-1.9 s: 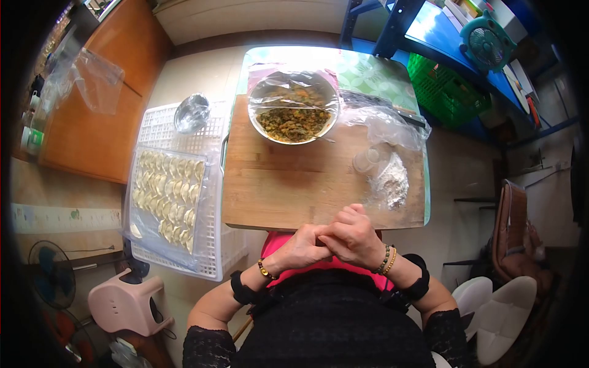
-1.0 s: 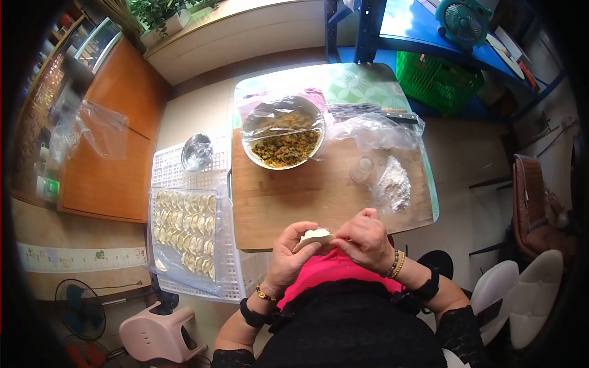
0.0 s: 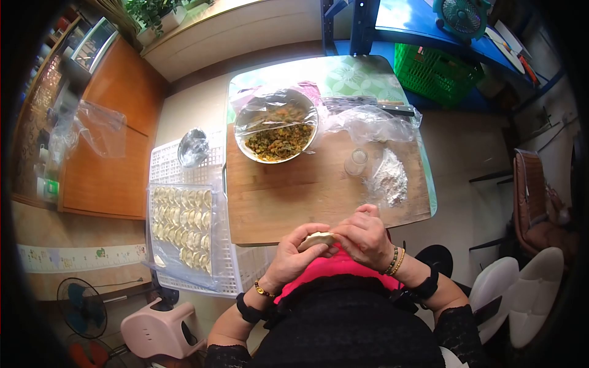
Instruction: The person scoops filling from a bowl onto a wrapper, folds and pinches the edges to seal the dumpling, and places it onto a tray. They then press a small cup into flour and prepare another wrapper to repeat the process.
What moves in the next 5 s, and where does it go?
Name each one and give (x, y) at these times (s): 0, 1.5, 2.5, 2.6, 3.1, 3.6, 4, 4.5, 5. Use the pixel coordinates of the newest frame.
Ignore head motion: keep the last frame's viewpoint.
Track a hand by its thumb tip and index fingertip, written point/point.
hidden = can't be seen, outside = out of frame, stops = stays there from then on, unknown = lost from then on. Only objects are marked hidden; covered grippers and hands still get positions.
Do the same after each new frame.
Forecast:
pale folded dumpling: (318, 240) (324, 252) (324, 253) (324, 252) (326, 250) (314, 243) (320, 246) stops
left hand: (324, 246)/(329, 227) (336, 260)/(342, 237) (336, 259)/(343, 230) (334, 259)/(342, 231) (334, 257)/(340, 239) (318, 252)/(322, 232) (323, 254)/(328, 232) (326, 256)/(332, 237) (329, 257)/(333, 237)
right hand: (334, 240)/(337, 234) (334, 251)/(338, 249) (327, 252)/(328, 250) (327, 252)/(329, 249) (321, 258)/(320, 248) (333, 253)/(337, 244) (339, 249)/(340, 238) (339, 252)/(343, 248) (337, 251)/(339, 245)

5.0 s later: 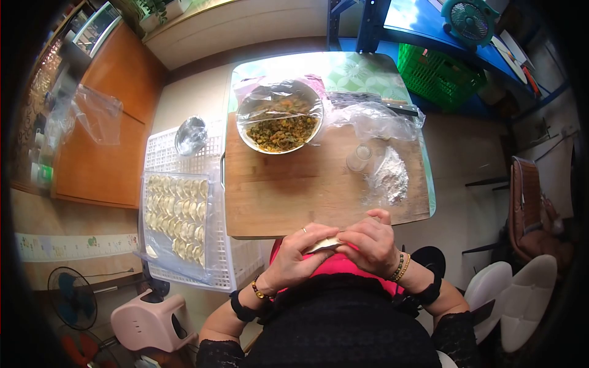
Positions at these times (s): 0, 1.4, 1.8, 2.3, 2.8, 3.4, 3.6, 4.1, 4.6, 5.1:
pale folded dumpling: (326, 244) (165, 245) (169, 242) (171, 243) (170, 242) (170, 241) (169, 241) (169, 240) hidden hidden
left hand: (331, 253)/(337, 232) (164, 244)/(165, 243) (168, 242)/(166, 242) (171, 244)/(169, 243) (169, 244)/(168, 242) (168, 245)/(167, 240) (167, 245)/(166, 240) (166, 243)/(167, 241) (156, 240)/(154, 234) (287, 209)/(289, 204)
right hand: (340, 246)/(344, 240) (311, 221)/(308, 213) (311, 204)/(310, 203) (311, 199)/(311, 199) (313, 199)/(313, 199) unknown

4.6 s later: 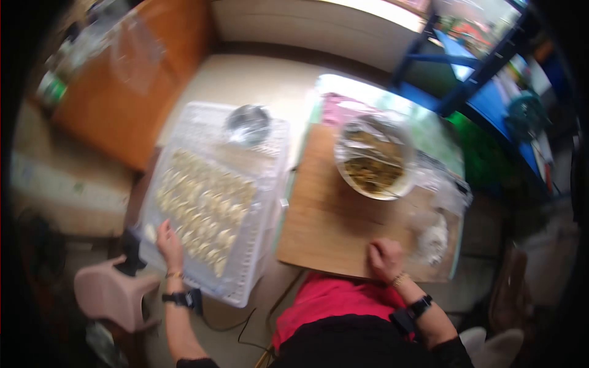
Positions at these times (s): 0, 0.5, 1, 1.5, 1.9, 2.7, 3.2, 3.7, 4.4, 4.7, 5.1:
small clear cup: (419, 222) (419, 222) (419, 222) (419, 222) (419, 222) (443, 236) (445, 262) (433, 274) (417, 262) stops
round dough wrapper: hidden hidden (451, 202) (435, 213) (419, 243) (418, 245) hidden hidden hidden hidden hidden
left hand: (170, 229)/(169, 221) (362, 253)/(366, 250) (385, 239)/(387, 237) (382, 232)/(385, 231) (382, 234)/(384, 232) (420, 252)/(419, 240) (429, 247)/(429, 240) (420, 249)/(419, 244) (400, 249)/(403, 239) (401, 247)/(404, 238) (398, 247)/(400, 233)
right hand: (372, 248)/(373, 244) (432, 244)/(432, 245) (453, 208)/(458, 196) (434, 217)/(439, 213) (419, 248)/(425, 239) (459, 232)/(455, 231) (469, 270)/(451, 261) (448, 277)/(433, 263) (419, 261)/(418, 254) (418, 260)/(418, 252) (420, 259)/(423, 246)

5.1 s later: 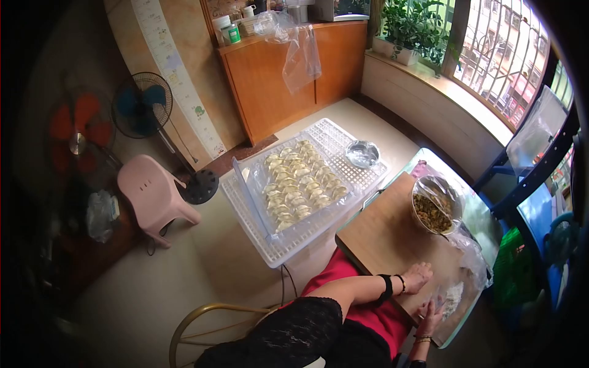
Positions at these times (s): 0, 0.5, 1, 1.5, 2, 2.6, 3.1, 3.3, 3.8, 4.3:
left hand: (420, 287)/(426, 276) (415, 286)/(424, 278) (426, 297)/(436, 272) (439, 285)/(440, 266) (437, 280)/(441, 259) (441, 276)/(443, 255) (436, 287)/(440, 263) (438, 287)/(442, 262) (440, 280)/(441, 259) (419, 287)/(425, 278)

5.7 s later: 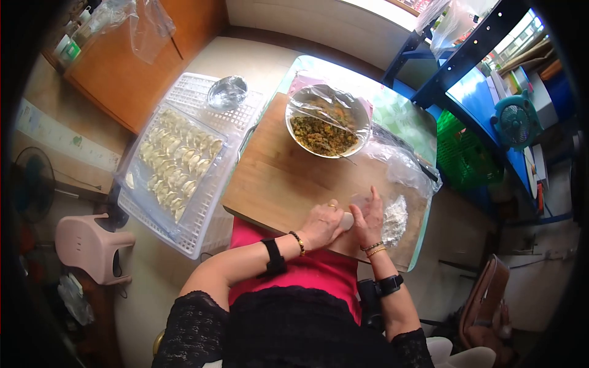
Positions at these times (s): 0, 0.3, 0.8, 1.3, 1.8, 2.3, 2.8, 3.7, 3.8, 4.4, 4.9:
small clear cup: (360, 207) (348, 219) (366, 211) (362, 207) (349, 216) (345, 214) (357, 214) (354, 207) (362, 202) (356, 209) (348, 213)
left hand: (343, 228)/(340, 215) (332, 219)/(334, 213) (342, 221)/(343, 213) (345, 223)/(343, 212) (335, 224)/(335, 213) (332, 213)/(333, 204) (337, 220)/(342, 211) (340, 221)/(340, 208) (345, 221)/(344, 208) (338, 244)/(346, 232) (330, 263)/(338, 238)
right hand: (349, 209)/(371, 186) (345, 223)/(360, 198) (359, 214)/(378, 192) (353, 204)/(377, 185) (341, 215)/(363, 191) (339, 219)/(356, 194) (352, 219)/(370, 195) (346, 206)/(368, 184) (350, 203)/(373, 183) (348, 206)/(371, 185) (342, 214)/(359, 190)

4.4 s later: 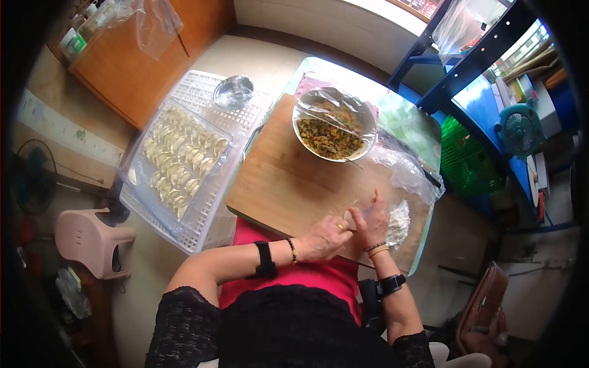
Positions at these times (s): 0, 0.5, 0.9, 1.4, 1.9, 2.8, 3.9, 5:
small clear cup: (360, 213) (352, 217) (362, 208) (368, 203) (375, 197) (404, 233) (356, 210) (350, 199)
round dough wrapper: (351, 220) (348, 221) (349, 212) (349, 211) (351, 207) (363, 223) (346, 218) (337, 209)
left hand: (341, 247)/(349, 236) (332, 266)/(341, 242) (343, 253)/(346, 225) (342, 252)/(345, 224) (343, 245)/(347, 215) (349, 253)/(361, 230) (340, 261)/(347, 234) (332, 251)/(336, 221)
right hand: (352, 210)/(375, 189) (345, 218)/(364, 194) (354, 212)/(375, 189) (359, 203)/(381, 184) (365, 192)/(386, 181) (393, 233)/(416, 221) (351, 207)/(375, 187) (346, 198)/(364, 175)

